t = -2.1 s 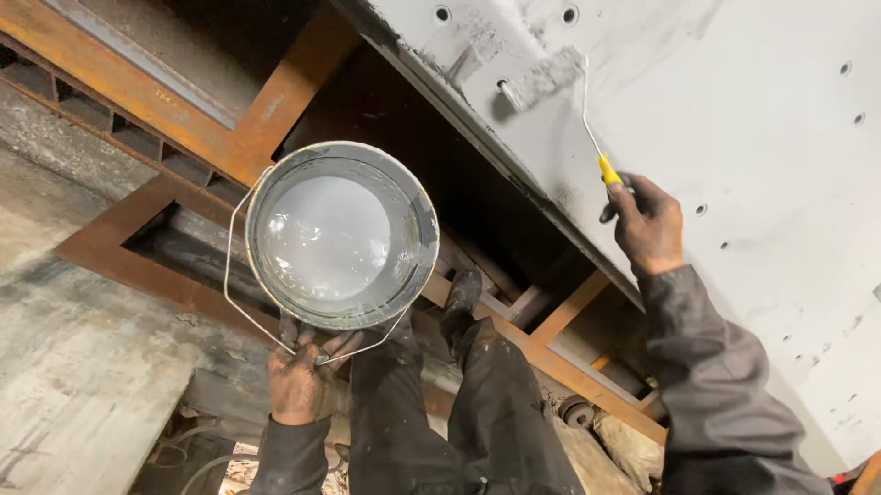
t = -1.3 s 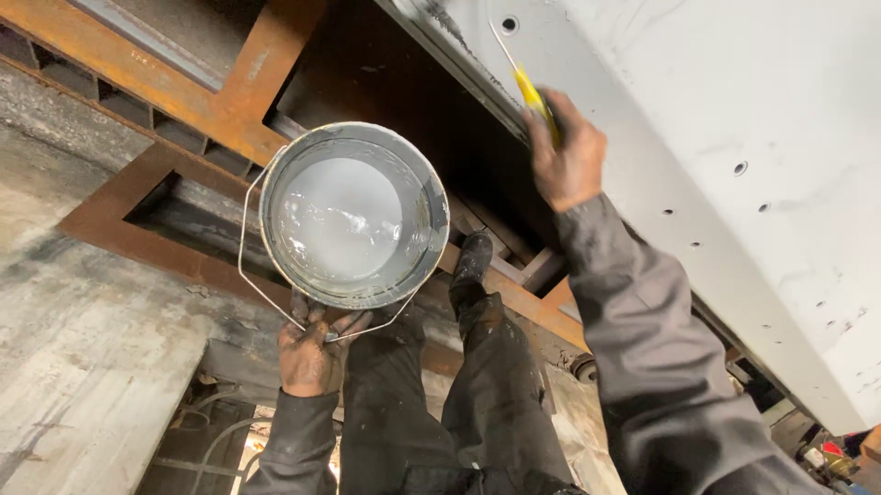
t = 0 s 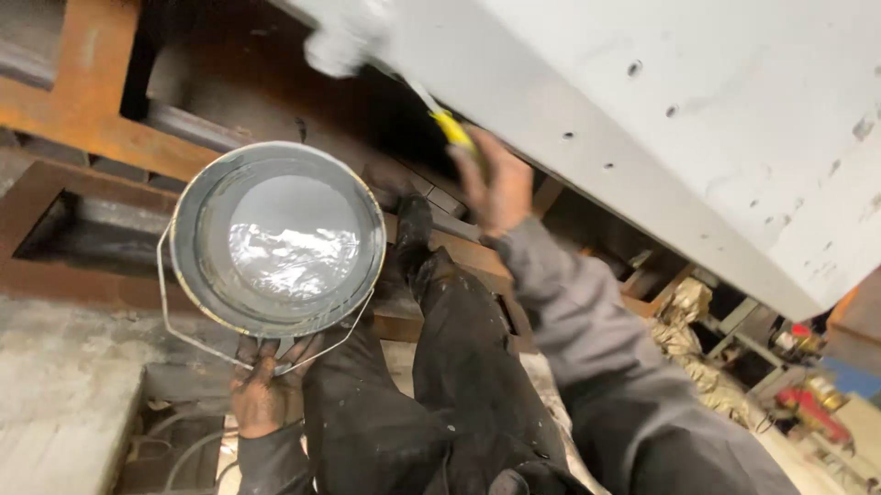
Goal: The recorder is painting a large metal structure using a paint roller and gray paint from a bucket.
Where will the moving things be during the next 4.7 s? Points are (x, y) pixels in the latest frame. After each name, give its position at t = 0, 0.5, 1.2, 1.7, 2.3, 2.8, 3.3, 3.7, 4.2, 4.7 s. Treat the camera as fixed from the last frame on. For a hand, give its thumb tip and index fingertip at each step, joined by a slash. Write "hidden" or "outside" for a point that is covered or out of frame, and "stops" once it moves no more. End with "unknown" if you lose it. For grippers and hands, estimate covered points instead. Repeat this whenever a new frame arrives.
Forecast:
metal paint bucket with wire handle: (278, 239) (273, 226) (195, 224) (60, 187) (29, 169) (18, 183) outside outside (25, 160) (78, 166)
small paint roller with yellow handle: (413, 88) (637, 228) (437, 38) outside (80, 159) (55, 193) (107, 141) (120, 154) (155, 186) (154, 197)
left hand: (272, 350)/(264, 319) (273, 342)/(253, 299) (190, 344)/(178, 310) (86, 324)/(73, 295) (61, 319)/(35, 278) (57, 333)/(19, 273) outside (31, 349)/outside (55, 340)/outside (105, 342)/(61, 289)
right hand: (456, 151)/(469, 124) (660, 269)/(667, 256) (483, 117)/(490, 113) (108, 162)/(86, 108) (156, 189)/(174, 177) (120, 232)/(168, 205) (191, 191)/(215, 163) (207, 180)/(231, 148) (263, 213)/(253, 176) (276, 231)/(235, 192)

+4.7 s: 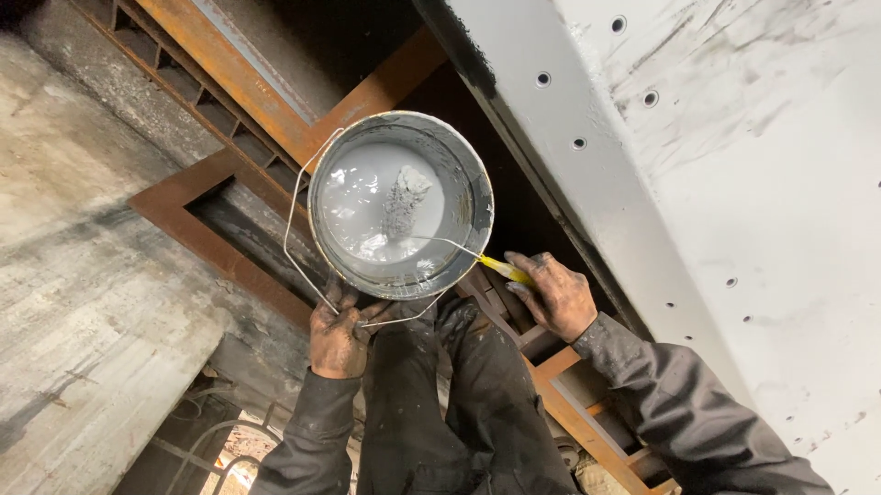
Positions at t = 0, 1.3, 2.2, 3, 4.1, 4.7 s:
metal paint bucket with wire handle: (401, 206) (204, 55) (290, 133) (258, 109) outside outside
small paint roller with yellow handle: (457, 245) outside outside (550, 170) (455, 61) (444, 34)
left hand: (356, 312)/(342, 267) (142, 158)/(152, 128) (232, 219)/(242, 198) (207, 208)/(217, 182) outside (51, 26)/(83, 22)
right hand: (512, 291)/(511, 262) outside outside (569, 245)/(563, 212) (473, 140)/(467, 95) (464, 123)/(454, 71)

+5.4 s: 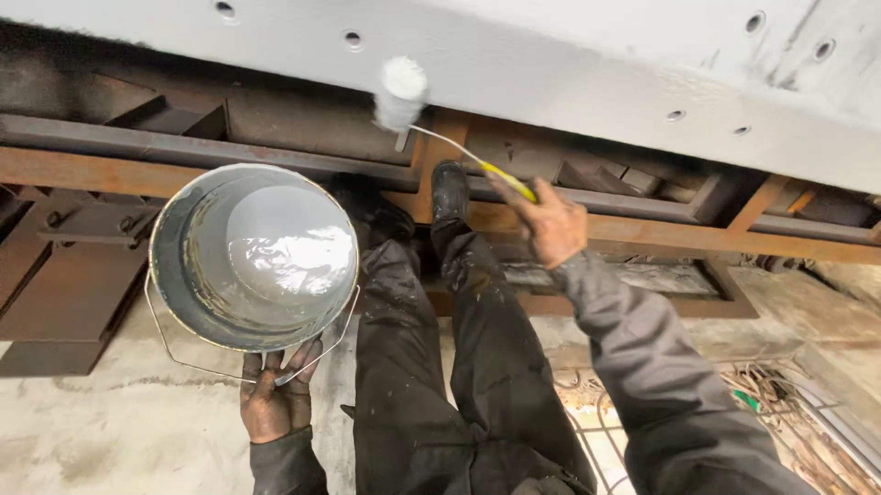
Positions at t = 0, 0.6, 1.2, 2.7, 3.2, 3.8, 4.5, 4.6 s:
metal paint bucket with wire handle: (255, 257) (341, 239) (259, 235) (60, 210) (55, 225) (115, 234) (113, 230) (96, 231)
small paint roller with yellow handle: (454, 144) (696, 201) (308, 75) (69, 232) (81, 245) (197, 259) (157, 238) (152, 230)
left hand: (274, 366)/(263, 327) (330, 347)/(323, 310) (257, 342)/(253, 308) (82, 337)/(63, 294) (96, 359)/(59, 312) (148, 367)/(125, 326) (152, 361)/(132, 318) (140, 360)/(119, 317)
right hand: (525, 206)/(498, 179) (739, 274)/(729, 248) (416, 157)/(355, 115) (117, 269)/(125, 236) (141, 284)/(133, 252) (271, 280)/(259, 254) (255, 273)/(214, 241) (258, 267)/(209, 235)

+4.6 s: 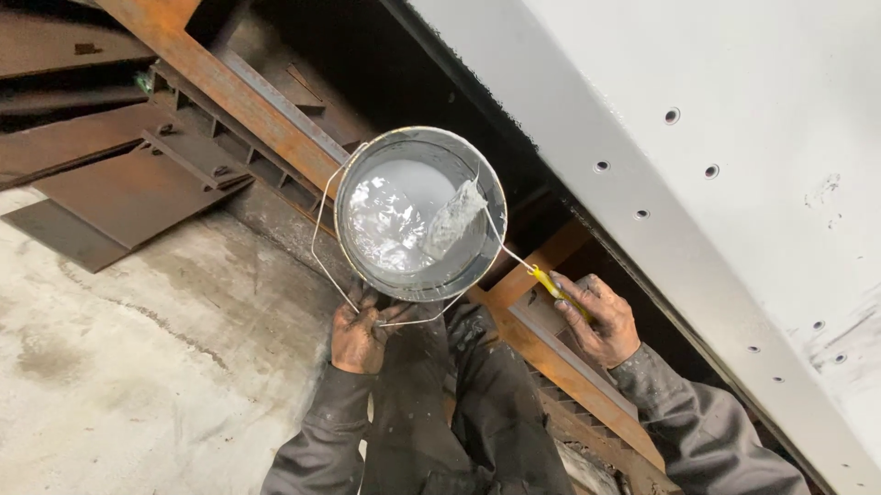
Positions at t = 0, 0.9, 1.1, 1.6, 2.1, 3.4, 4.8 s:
metal paint bucket with wire handle: (420, 214) (324, 178) (287, 158) (288, 142) (352, 196) (289, 154) (213, 87)
small paint roller with yellow handle: (501, 246) (503, 29) outside (578, 90) (595, 141) (518, 130) outside
left hand: (377, 313)/(372, 273) (269, 254)/(277, 226) (231, 238)/(239, 212) (246, 236)/(254, 207) (306, 277)/(310, 255) (231, 240)/(244, 220) (155, 168)/(167, 146)
right hand: (560, 306)/(557, 274) (528, 107)/(517, 72) outside (604, 162)/(599, 129) (627, 213)/(617, 181) (540, 232)/(536, 168) outside

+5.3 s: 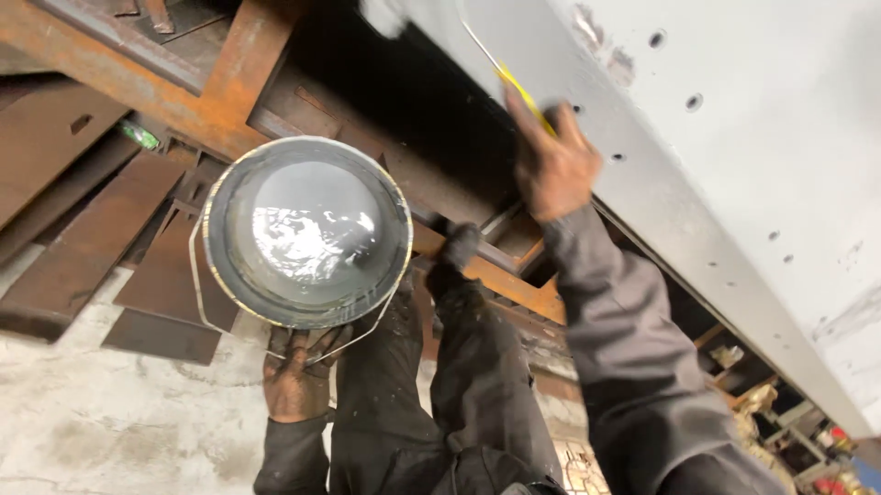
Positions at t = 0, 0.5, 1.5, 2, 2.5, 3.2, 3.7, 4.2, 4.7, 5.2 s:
metal paint bucket with wire handle: (307, 232) (345, 243) (265, 198) (362, 219) (451, 248) (448, 251) (397, 225) (317, 181) (182, 123) (161, 97)
small paint roller with yellow handle: (479, 45) (700, 259) (620, 88) (653, 108) (536, 275) (476, 276) (452, 269) (381, 230) (303, 159) (275, 165)
left hand: (300, 341)/(291, 311) (327, 344)/(312, 306) (238, 318)/(229, 279) (333, 324)/(326, 289) (420, 348)/(401, 303) (425, 348)/(417, 326) (385, 347)/(373, 312) (275, 297)/(267, 254) (137, 265)/(117, 196) (97, 256)/(87, 186)
right hand: (522, 126)/(508, 88) (710, 320)/(712, 303) (661, 177)/(663, 146) (677, 182)/(682, 150) (601, 330)/(577, 298) (528, 309)/(515, 283) (519, 331)/(514, 302) (451, 277)/(452, 249) (372, 231)/(382, 194) (362, 227)/(359, 194)

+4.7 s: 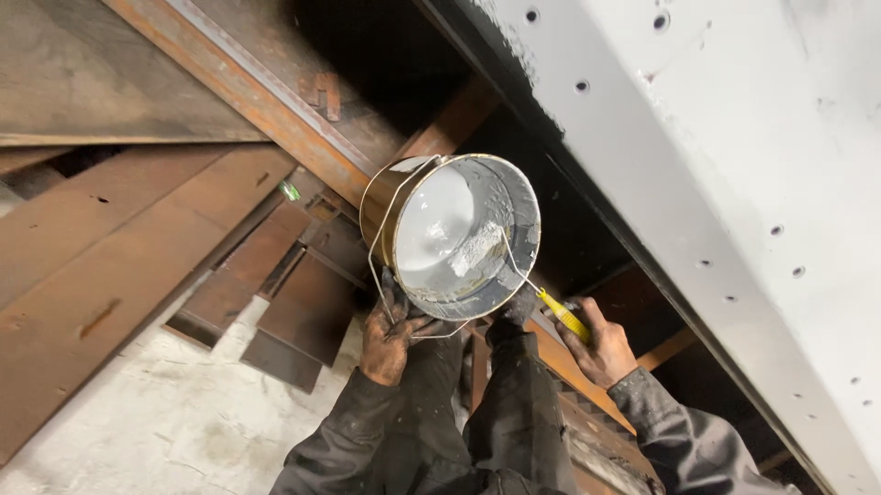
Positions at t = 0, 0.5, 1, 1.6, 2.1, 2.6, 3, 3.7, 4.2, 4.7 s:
metal paint bucket with wire handle: (453, 237) (449, 221) (476, 231) (478, 225) (467, 229) (433, 209) (367, 169) (375, 179) (354, 179) (309, 143)
small paint roller with yellow handle: (516, 268) (499, 270) (528, 280) (538, 269) (631, 227) (597, 83) outside (659, 203) outside (581, 166)
left hand: (407, 324)/(397, 274) (393, 316)/(388, 267) (423, 330)/(411, 274) (430, 313)/(410, 282) (426, 318)/(417, 285) (386, 293)/(383, 264) (318, 256)/(316, 226) (326, 262)/(325, 234) (309, 268)/(316, 251) (278, 247)/(272, 218)
right hand: (562, 328)/(571, 303) (556, 324)/(555, 300) (585, 324)/(582, 294) (593, 313)/(588, 288) (661, 297)/(661, 272) (618, 167)/(608, 134) outside (674, 273)/(671, 244) (525, 95)/(500, 31) (612, 267)/(601, 213)

